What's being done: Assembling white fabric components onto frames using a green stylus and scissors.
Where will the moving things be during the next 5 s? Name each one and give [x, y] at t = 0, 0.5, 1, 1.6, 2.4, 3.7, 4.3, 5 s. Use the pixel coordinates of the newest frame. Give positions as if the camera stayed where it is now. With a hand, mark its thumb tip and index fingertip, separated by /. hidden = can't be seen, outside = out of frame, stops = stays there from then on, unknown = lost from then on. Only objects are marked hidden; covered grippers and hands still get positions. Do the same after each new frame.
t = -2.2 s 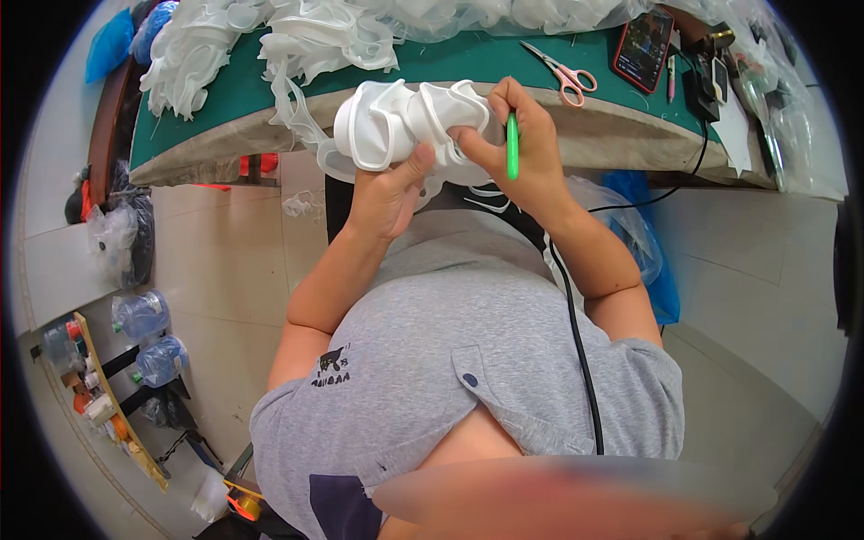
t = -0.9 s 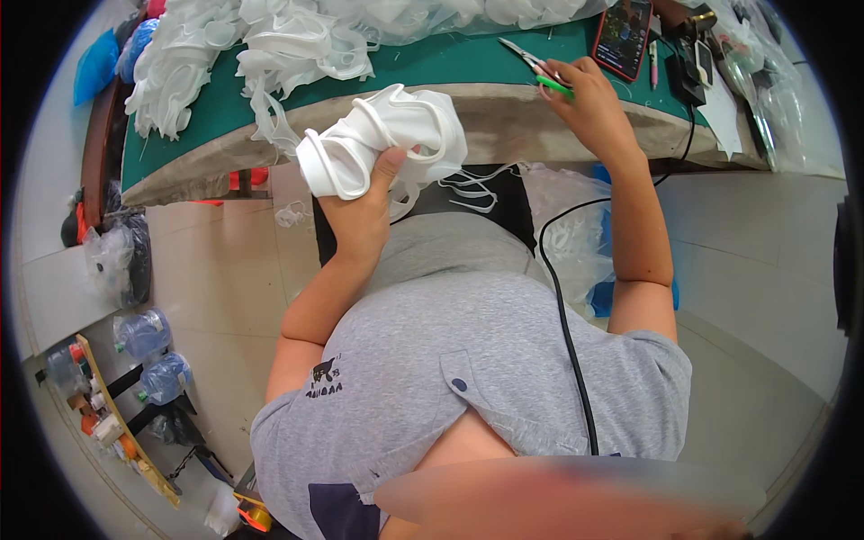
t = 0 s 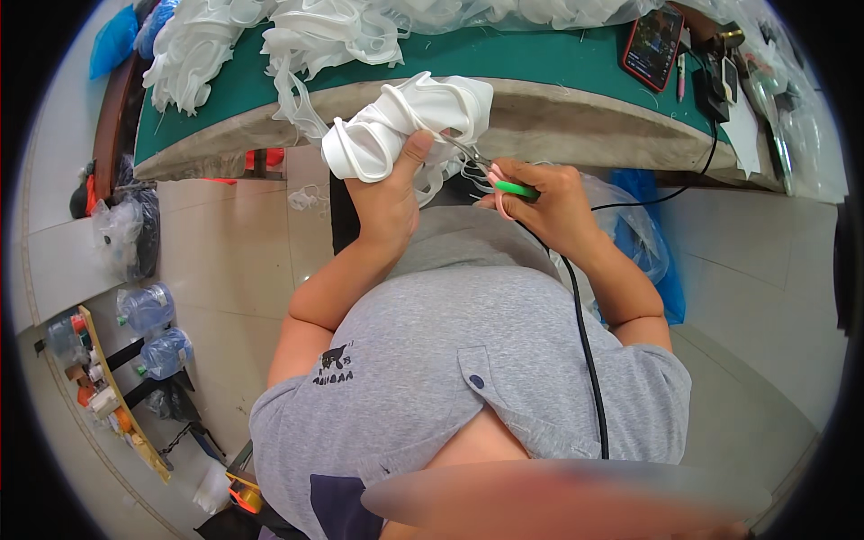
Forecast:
white ruffled fabric bundle: [405, 124] [402, 124] [398, 124] [399, 125] [400, 126] [429, 107] [442, 166] [453, 160]
pink-handled scissors: [486, 175] [481, 171] [483, 171] [478, 170] [477, 171] [547, 86] [550, 110] [544, 129]
green stylus: [516, 190] [508, 187] [513, 187] [507, 186] [502, 187] [553, 88] [546, 116] [552, 137]
left hand: [427, 134]/[395, 106] [425, 136]/[392, 107] [418, 133]/[382, 108] [422, 134]/[384, 109] [421, 134]/[389, 107] [419, 134]/[421, 93] [396, 148]/[449, 146] [399, 173]/[445, 127]
right hand: [498, 195]/[491, 167] [492, 190]/[482, 162] [499, 191]/[489, 163] [492, 188]/[483, 160] [487, 190]/[478, 159] [478, 110]/[502, 90] [520, 165]/[487, 122] [489, 173]/[492, 144]

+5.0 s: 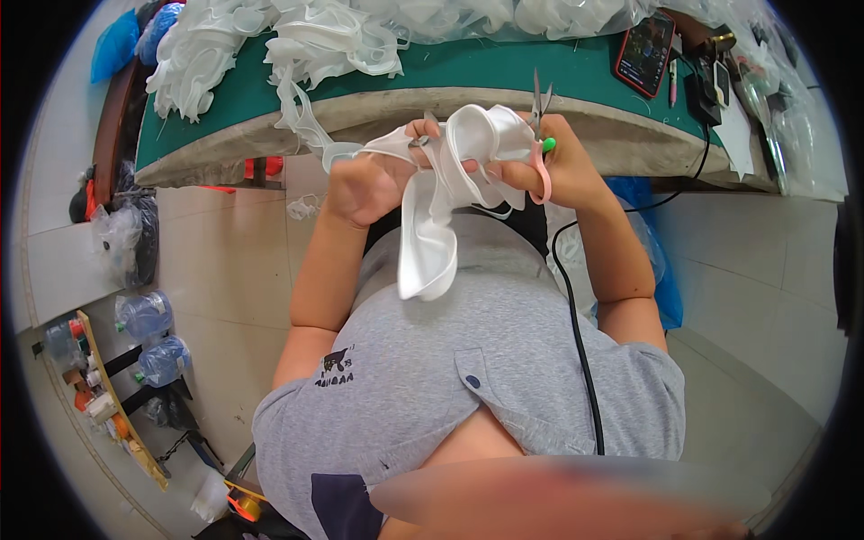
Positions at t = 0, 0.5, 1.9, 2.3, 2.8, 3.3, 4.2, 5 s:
white ruffled fabric bundle: [452, 169] [454, 182] [443, 135] [456, 149] [456, 145] [429, 196] [426, 123] [407, 139]
pink-handled scissors: [539, 138] [537, 116] [524, 129] [557, 106] [600, 91] [519, 148] [541, 108] [493, 196]
green stylus: [547, 144] [544, 125] [529, 140] [566, 110] [605, 95] [526, 150] [552, 120] [531, 202]
left hand: [400, 181]/[444, 137] [435, 197]/[451, 137] [442, 149]/[432, 116] [424, 153]/[414, 117] [365, 271]/[393, 177] [432, 122]/[450, 139] [383, 126]/[403, 101] [411, 148]/[415, 126]
right hand: [487, 180]/[489, 153] [500, 145]/[502, 123] [465, 154]/[486, 145] [522, 99]/[542, 100] [539, 104]/[564, 96] [472, 224]/[488, 184] [502, 147]/[515, 118] [496, 206]/[484, 174]

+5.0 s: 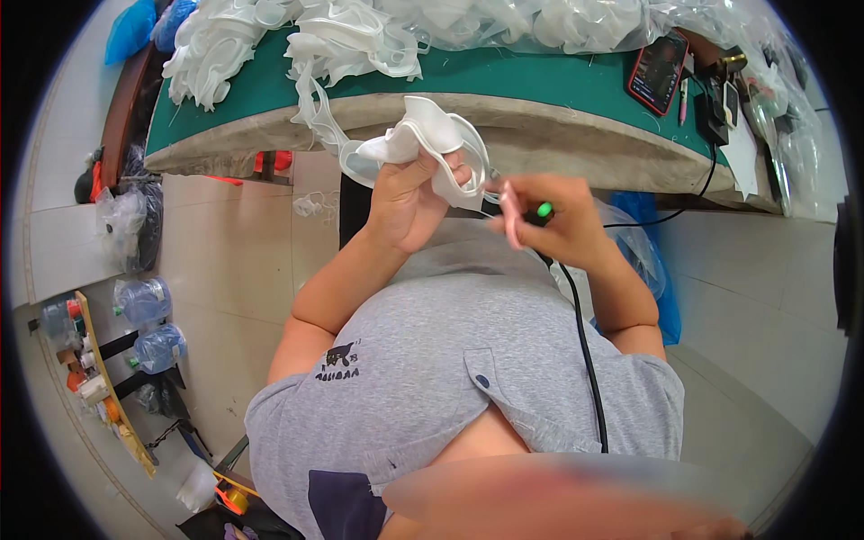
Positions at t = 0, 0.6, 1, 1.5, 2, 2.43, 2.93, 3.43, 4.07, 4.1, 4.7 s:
white ruffled fabric bundle: [425, 142] [419, 145] [421, 144] [421, 139] [433, 147] [449, 149] [480, 186] [470, 182] [468, 179] [473, 177] [464, 169]
pink-handled scissors: [505, 202] [484, 201] [485, 199] [488, 190] [496, 157] [513, 140] [558, 85] [565, 108] [598, 160] [594, 169] [541, 172]
green stylus: [541, 211] [523, 215] [520, 215] [525, 202] [519, 146] [532, 127] [577, 83] [585, 106] [612, 158] [609, 166] [565, 188]
left hand: [428, 151]/[433, 129] [426, 155]/[432, 131] [428, 155]/[435, 130] [431, 152]/[441, 130] [446, 156]/[443, 130] [450, 164]/[455, 136] [481, 241]/[507, 182] [482, 237]/[504, 176] [455, 157]/[489, 167] [458, 157]/[488, 166] [460, 173]/[462, 139]
right hand: [507, 213]/[497, 181] [488, 227]/[482, 203] [486, 225]/[480, 202] [488, 214]/[488, 191] [474, 164]/[487, 137] [490, 140]/[503, 119] [536, 86]/[549, 75] [540, 118]/[552, 105] [552, 160]/[568, 141] [550, 163]/[566, 145] [543, 193]/[539, 179]

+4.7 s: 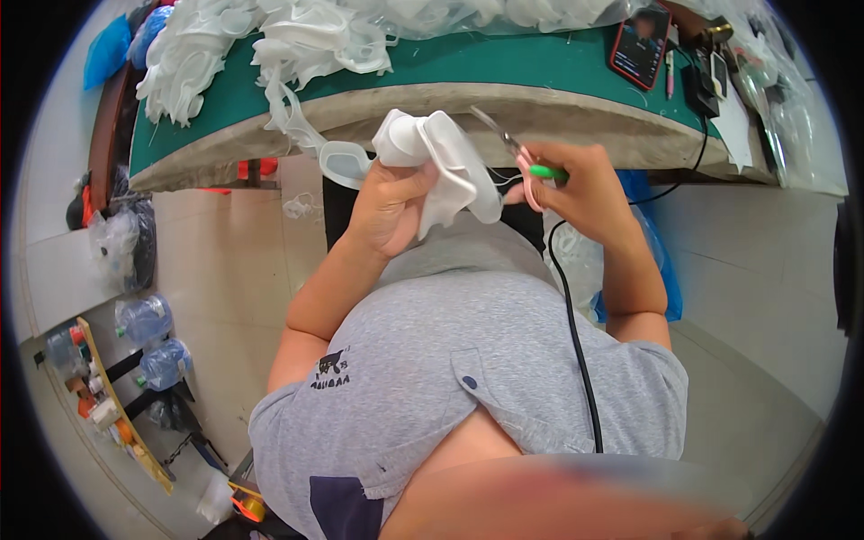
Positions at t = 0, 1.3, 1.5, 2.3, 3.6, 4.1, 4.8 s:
white ruffled fabric bundle: [439, 162] [395, 150] [395, 150] [397, 151] [393, 150] [397, 154] [419, 162]
pink-handled scissors: [520, 158] [481, 205] [481, 205] [479, 203] [476, 206] [469, 206] [555, 91]
green stylus: [547, 173] [516, 217] [515, 217] [511, 218] [508, 221] [505, 222] [576, 92]
left hand: [434, 167]/[434, 131] [420, 178]/[390, 127] [421, 177]/[391, 128] [417, 177]/[400, 132] [417, 177]/[394, 128] [427, 190]/[405, 154] [390, 140]/[417, 141]
right hand: [524, 180]/[519, 166] [488, 231]/[475, 206] [487, 231]/[474, 204] [489, 227]/[474, 196] [482, 235]/[467, 198] [479, 236]/[462, 200] [551, 99]/[567, 95]

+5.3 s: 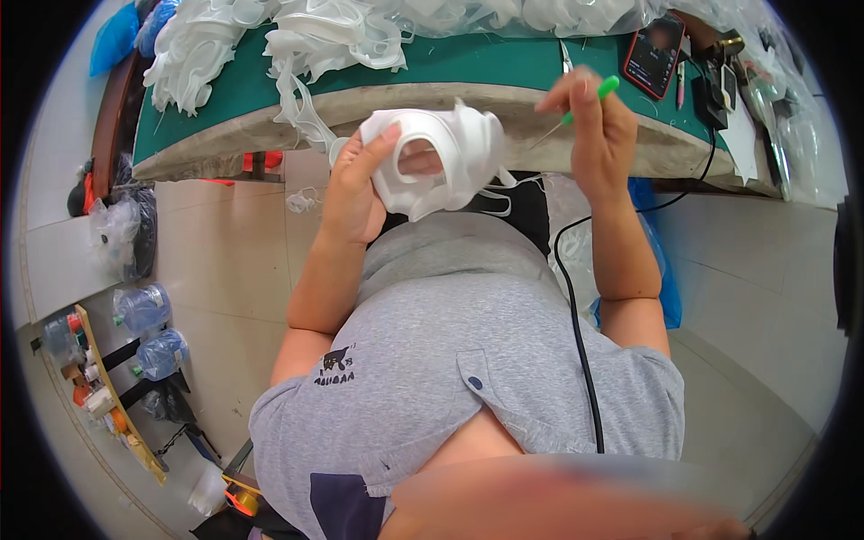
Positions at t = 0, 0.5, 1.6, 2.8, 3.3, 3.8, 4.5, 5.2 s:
white ruffled fabric bundle: [435, 158] [448, 165] [470, 154] [473, 133] [439, 119] [420, 148] [444, 176] [460, 157]
green stylus: [586, 103] [528, 157] [559, 119] [612, 114] [611, 107] [560, 157] [522, 138] [612, 135]
left hand: [387, 129]/[411, 113] [426, 134]/[448, 127] [436, 137]/[429, 120] [411, 156]/[429, 122] [292, 176]/[337, 65] [377, 132]/[393, 118] [396, 153]/[438, 132] [356, 101]/[392, 80]
right hand: [577, 83]/[550, 94] [486, 132]/[514, 138] [491, 100]/[542, 105] [568, 73]/[590, 98] [569, 66]/[590, 93] [505, 116]/[502, 100] [456, 114]/[501, 110] [544, 81]/[584, 103]

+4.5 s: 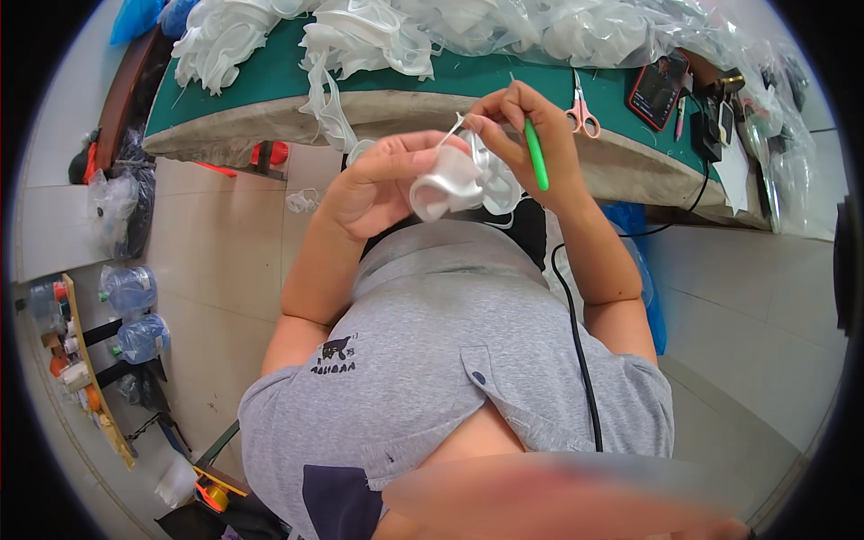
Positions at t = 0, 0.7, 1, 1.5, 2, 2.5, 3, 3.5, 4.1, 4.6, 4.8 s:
white ruffled fabric bundle: [462, 178] [477, 163] [491, 151] [493, 180] [495, 161] [475, 168] [472, 167] [481, 169] [465, 172] [469, 177] [482, 177]
green stylus: [535, 151] [616, 155] [630, 113] [537, 173] [697, 132] [764, 260] [683, 281] [651, 228] [541, 206] [542, 147] [597, 140]
white fabric offcut strip: hidden [525, 125] [548, 91] [495, 109] [617, 93] [726, 189] [653, 266] hidden hidden hidden hidden
left hand: [423, 149]/[461, 137] [386, 100]/[420, 86] [440, 149]/[447, 139] [472, 168]/[467, 166] [439, 152]/[450, 141] [399, 139]/[397, 139] [462, 199]/[470, 185] [469, 148]/[480, 142] [459, 148]/[469, 143] [451, 144]/[465, 129] [450, 146]/[467, 113]
right hand: [476, 124]/[518, 125] [561, 102]/[593, 125] [592, 68]/[604, 92] [511, 137]/[527, 141] [678, 77]/[693, 108] [763, 203]/[766, 229] [678, 270]/[686, 281] [638, 200]/[612, 185] [491, 177]/[485, 161] [490, 148]/[485, 140] [537, 133]/[518, 133]

